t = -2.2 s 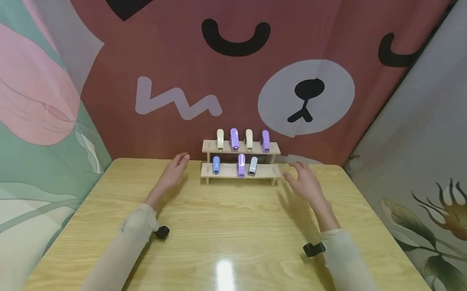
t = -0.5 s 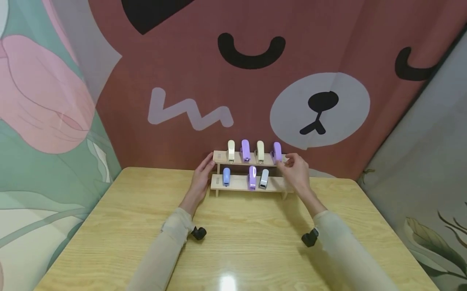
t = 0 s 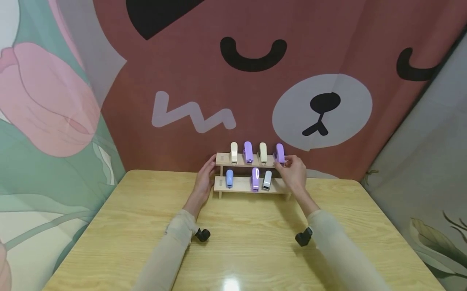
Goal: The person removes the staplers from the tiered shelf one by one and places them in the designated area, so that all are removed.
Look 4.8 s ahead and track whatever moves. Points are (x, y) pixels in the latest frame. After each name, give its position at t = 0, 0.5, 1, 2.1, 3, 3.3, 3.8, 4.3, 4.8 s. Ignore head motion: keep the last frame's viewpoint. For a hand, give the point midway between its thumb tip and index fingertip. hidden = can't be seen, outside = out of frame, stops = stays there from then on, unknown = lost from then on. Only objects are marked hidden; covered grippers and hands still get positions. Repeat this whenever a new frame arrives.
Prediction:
purple stapler: (280, 154) (280, 154) (280, 154) (290, 154) (310, 162) (315, 165) (328, 170) (340, 177) (345, 181)
right hand: (282, 161) (282, 162) (283, 163) (296, 163) (316, 169) (321, 173) (333, 177) (343, 183) (350, 189)

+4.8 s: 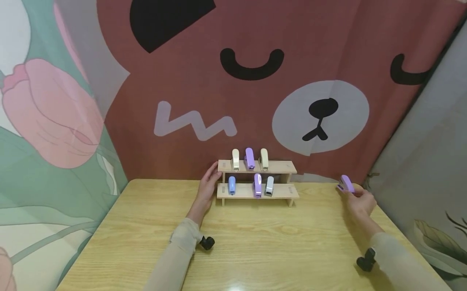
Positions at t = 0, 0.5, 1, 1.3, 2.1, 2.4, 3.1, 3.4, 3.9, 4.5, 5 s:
right hand: (351, 192) (356, 194) (357, 196) (357, 197) (355, 184) (345, 181) (315, 181) (303, 177) (283, 167) (268, 162) (266, 162)

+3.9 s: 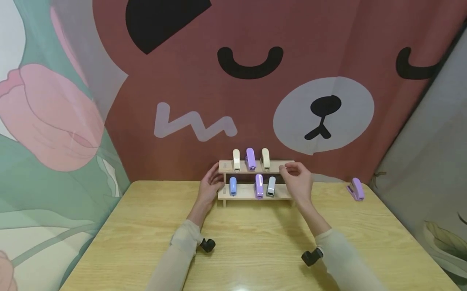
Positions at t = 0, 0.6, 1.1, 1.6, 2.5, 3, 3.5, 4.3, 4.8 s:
cream stapler: (266, 158) (266, 158) (265, 159) (266, 159) (265, 160) (265, 160) (267, 160) (275, 156) (279, 155)
right hand: (285, 167) (269, 162) (267, 162) (266, 164) (266, 167) (267, 167) (270, 166) (277, 163) (283, 161)

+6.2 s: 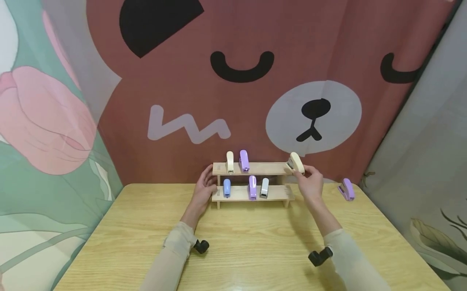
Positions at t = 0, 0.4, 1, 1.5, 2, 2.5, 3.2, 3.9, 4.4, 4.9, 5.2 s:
cream stapler: (296, 163) (307, 166) (328, 175) (334, 182) (335, 186) (333, 187) stops
right hand: (300, 169) (311, 172) (331, 182) (338, 189) (340, 193) (339, 193) (338, 198) (339, 197) (340, 192) (329, 187) (315, 184)

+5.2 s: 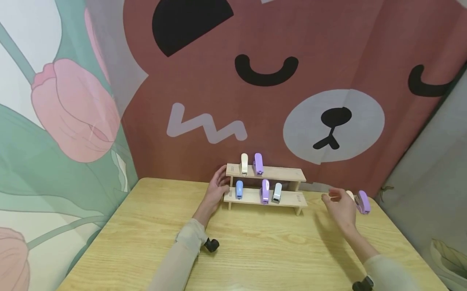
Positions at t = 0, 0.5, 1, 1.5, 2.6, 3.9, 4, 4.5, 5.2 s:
purple stapler: (258, 163) (258, 163) (258, 163) (258, 163) (259, 164) (262, 165) (264, 165) (283, 169) (312, 173)
right hand: (330, 193) (303, 188) (284, 181) (268, 174) (260, 171) (262, 172) (264, 172) (282, 175) (314, 179)

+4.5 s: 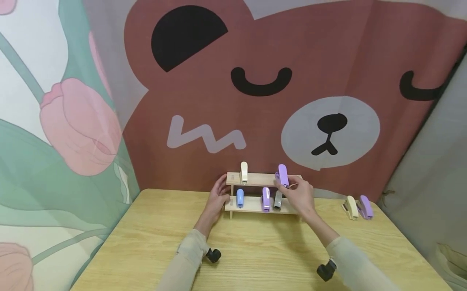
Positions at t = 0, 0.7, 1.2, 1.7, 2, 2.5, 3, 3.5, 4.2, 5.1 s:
purple stapler: (282, 175) (311, 178) (328, 185) (334, 191) (334, 198) (335, 203) (336, 205) (337, 206) (337, 206) hidden
right hand: (281, 181) (313, 185) (329, 192) (337, 199) (336, 205) (336, 212) (337, 215) (340, 216) (347, 212) (322, 196)

